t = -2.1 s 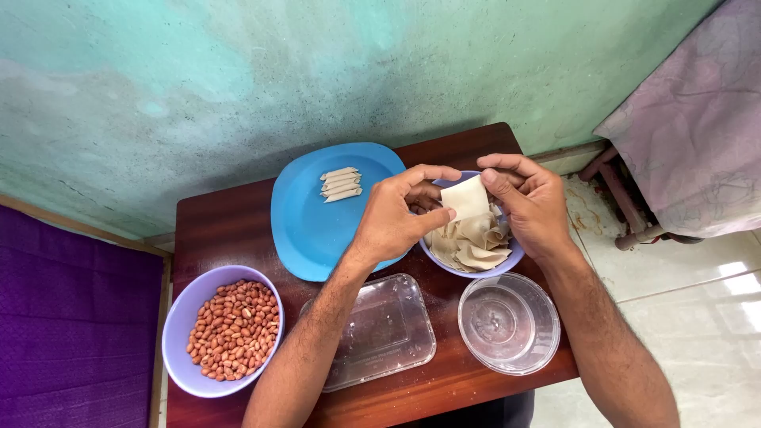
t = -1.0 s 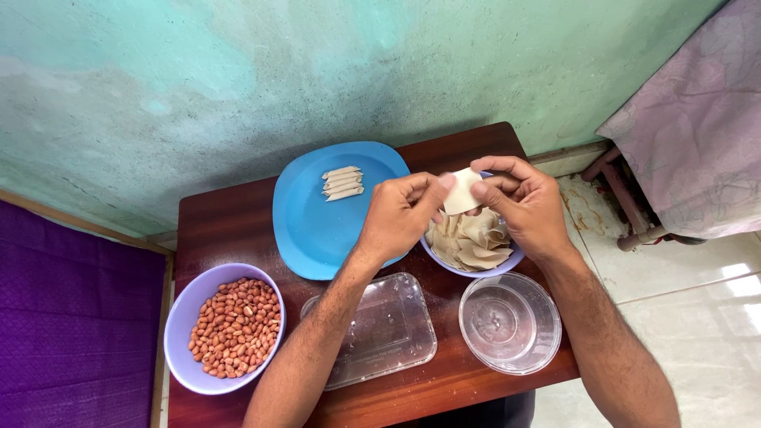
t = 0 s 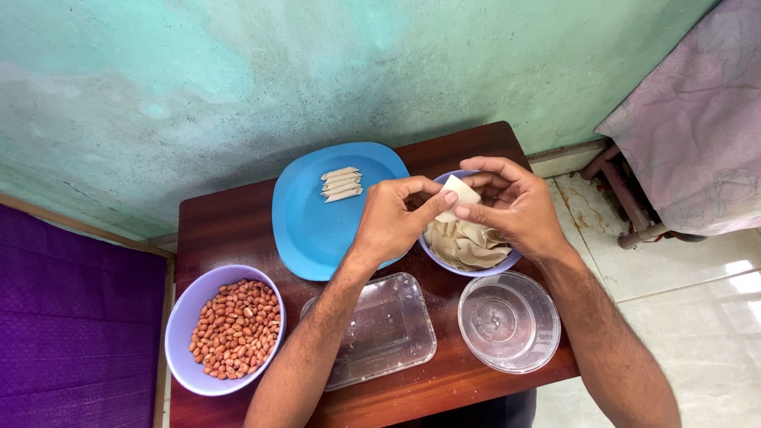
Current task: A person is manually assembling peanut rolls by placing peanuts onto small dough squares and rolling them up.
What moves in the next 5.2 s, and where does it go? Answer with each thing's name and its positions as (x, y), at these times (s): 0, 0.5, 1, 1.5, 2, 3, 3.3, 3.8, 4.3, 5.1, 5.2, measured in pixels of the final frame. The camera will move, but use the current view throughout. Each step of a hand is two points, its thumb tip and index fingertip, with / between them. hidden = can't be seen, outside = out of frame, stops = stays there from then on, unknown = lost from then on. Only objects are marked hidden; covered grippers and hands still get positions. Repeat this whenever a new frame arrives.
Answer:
small pale dough square: (458, 196) (460, 201) (464, 210) (458, 212) (440, 240) (340, 319) (341, 329) (357, 330) (361, 319) (367, 330) (367, 334)
left hand: (447, 198)/(448, 199) (452, 191)/(452, 187) (453, 190)/(448, 211) (446, 211)/(444, 222) (407, 236)/(417, 229) (326, 310)/(320, 271) (333, 312)/(329, 284) (352, 330)/(343, 298) (350, 320)/(343, 295) (351, 324)/(352, 326) (351, 324)/(351, 326)
right hand: (456, 215)/(465, 165) (472, 187)/(477, 218) (465, 215)/(475, 214) (458, 213)/(466, 241) (461, 240)/(452, 259) (370, 365)/(376, 348) (357, 339)/(364, 300) (371, 325)/(366, 322) (374, 324)/(371, 301) (379, 313)/(380, 306) (380, 317)/(380, 299)

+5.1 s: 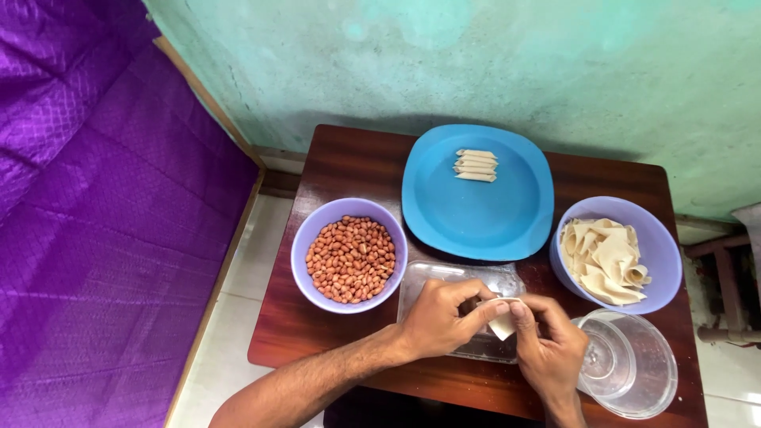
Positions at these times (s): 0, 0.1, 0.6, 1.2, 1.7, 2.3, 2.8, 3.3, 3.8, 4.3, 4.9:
small pale dough square: (502, 319) (500, 322) (496, 329) (489, 320) (470, 310) (465, 314) (461, 304) (458, 323) (453, 319) (454, 318) (465, 334)
left hand: (501, 307)/(495, 309) (499, 307)/(493, 309) (492, 314)/(476, 334) (471, 333)/(469, 326) (467, 317)/(462, 317) (452, 306)/(445, 327) (459, 313)/(456, 305) (451, 331)/(448, 339) (455, 329)/(447, 342) (451, 326)/(444, 342) (467, 333)/(460, 314)
right hand: (510, 307)/(512, 300) (510, 310)/(515, 294) (502, 323)/(511, 299) (503, 305)/(498, 305) (461, 319)/(468, 301) (455, 321)/(462, 312) (478, 309)/(466, 299) (473, 339)/(481, 339) (457, 344)/(458, 340) (453, 344)/(455, 340) (477, 338)/(495, 324)

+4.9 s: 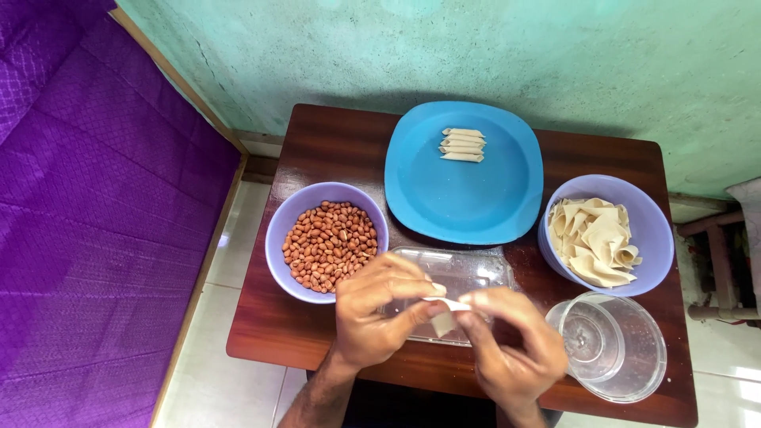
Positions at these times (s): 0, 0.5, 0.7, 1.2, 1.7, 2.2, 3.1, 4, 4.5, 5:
small pale dough square: (445, 311) (449, 309) (444, 300) (457, 287) (456, 297) (458, 307) (454, 321) (441, 295) (417, 272) (417, 272)
left hand: (446, 311)/(439, 291) (448, 297)/(437, 291) (438, 287)/(428, 285) (449, 295)/(439, 294) (438, 289)/(436, 309) (455, 304)/(439, 299) (455, 319)/(441, 314) (438, 328)/(423, 336) (293, 229)/(306, 210) (334, 250)/(335, 210)
right hand: (457, 316)/(475, 301) (462, 295)/(457, 287) (443, 308)/(450, 285) (474, 291)/(466, 280) (470, 290)/(467, 279) (470, 285)/(461, 299) (454, 304)/(456, 304) (457, 289)/(455, 274) (446, 272)/(436, 252) (356, 244)/(333, 214)

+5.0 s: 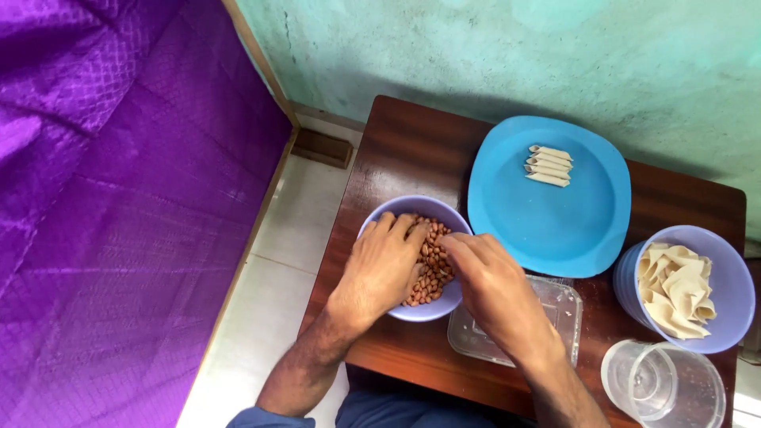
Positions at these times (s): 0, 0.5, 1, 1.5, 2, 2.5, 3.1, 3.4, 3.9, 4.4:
left hand: (413, 263)/(420, 222) (402, 265)/(403, 257) (402, 250)/(410, 237) (402, 249)/(413, 238) (407, 259)/(408, 251) (391, 235)/(407, 225) (384, 224)/(395, 219) (388, 222)/(397, 219) (406, 235)/(410, 228) (401, 229)/(405, 229)
right hand: (458, 273)/(441, 240) (454, 244)/(430, 227) (434, 254)/(426, 254) (444, 231)/(429, 230) (445, 228)/(429, 226) (431, 234)/(418, 229) (421, 237)/(414, 236) (424, 242)/(413, 236) (415, 237)/(409, 222) (416, 215)/(409, 214)

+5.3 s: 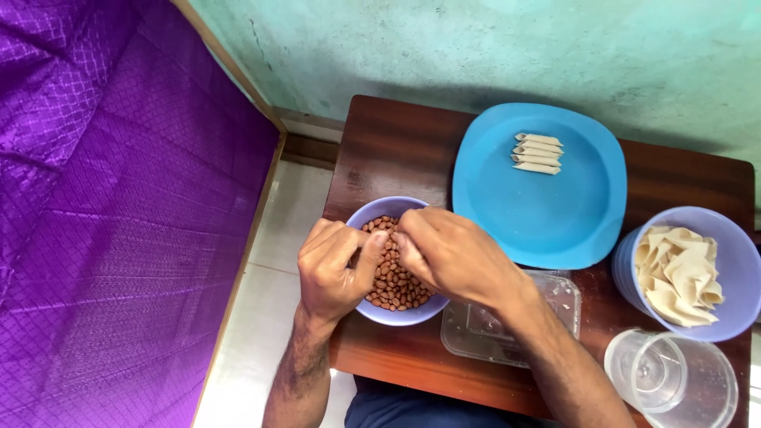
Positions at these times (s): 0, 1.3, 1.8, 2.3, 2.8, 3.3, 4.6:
small pale dough square: hidden (590, 359) (564, 341) (559, 339) stops
left hand: (383, 228)/(373, 252) (526, 355)/(531, 340) (516, 339)/(518, 338) stops
right hand: (402, 242)/(409, 237) (560, 339)/(555, 331) (529, 343)/(525, 339) (526, 342)/(522, 339) (522, 345)/(520, 341) (523, 344)/(520, 339) (527, 341)/(525, 340)

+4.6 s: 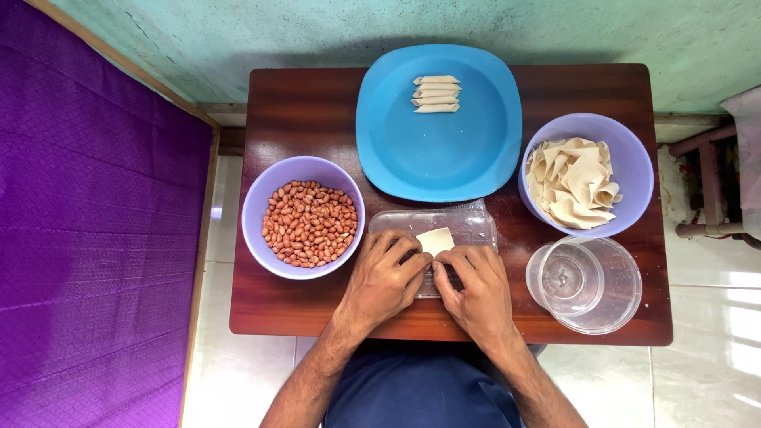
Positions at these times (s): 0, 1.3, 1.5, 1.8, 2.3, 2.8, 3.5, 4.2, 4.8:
left hand: (425, 260)/(424, 261) (425, 258)/(426, 256) (424, 259)/(426, 256) (424, 258)/(424, 257) (423, 257)/(425, 253) (422, 255)/(425, 253) (423, 251)/(428, 248) stops
right hand: (438, 262)/(436, 261) (437, 262)/(439, 259) (437, 261)/(439, 258) (438, 260)/(441, 259) (438, 260)/(440, 257) (440, 256)/(440, 253) (440, 253)/(442, 251) stops

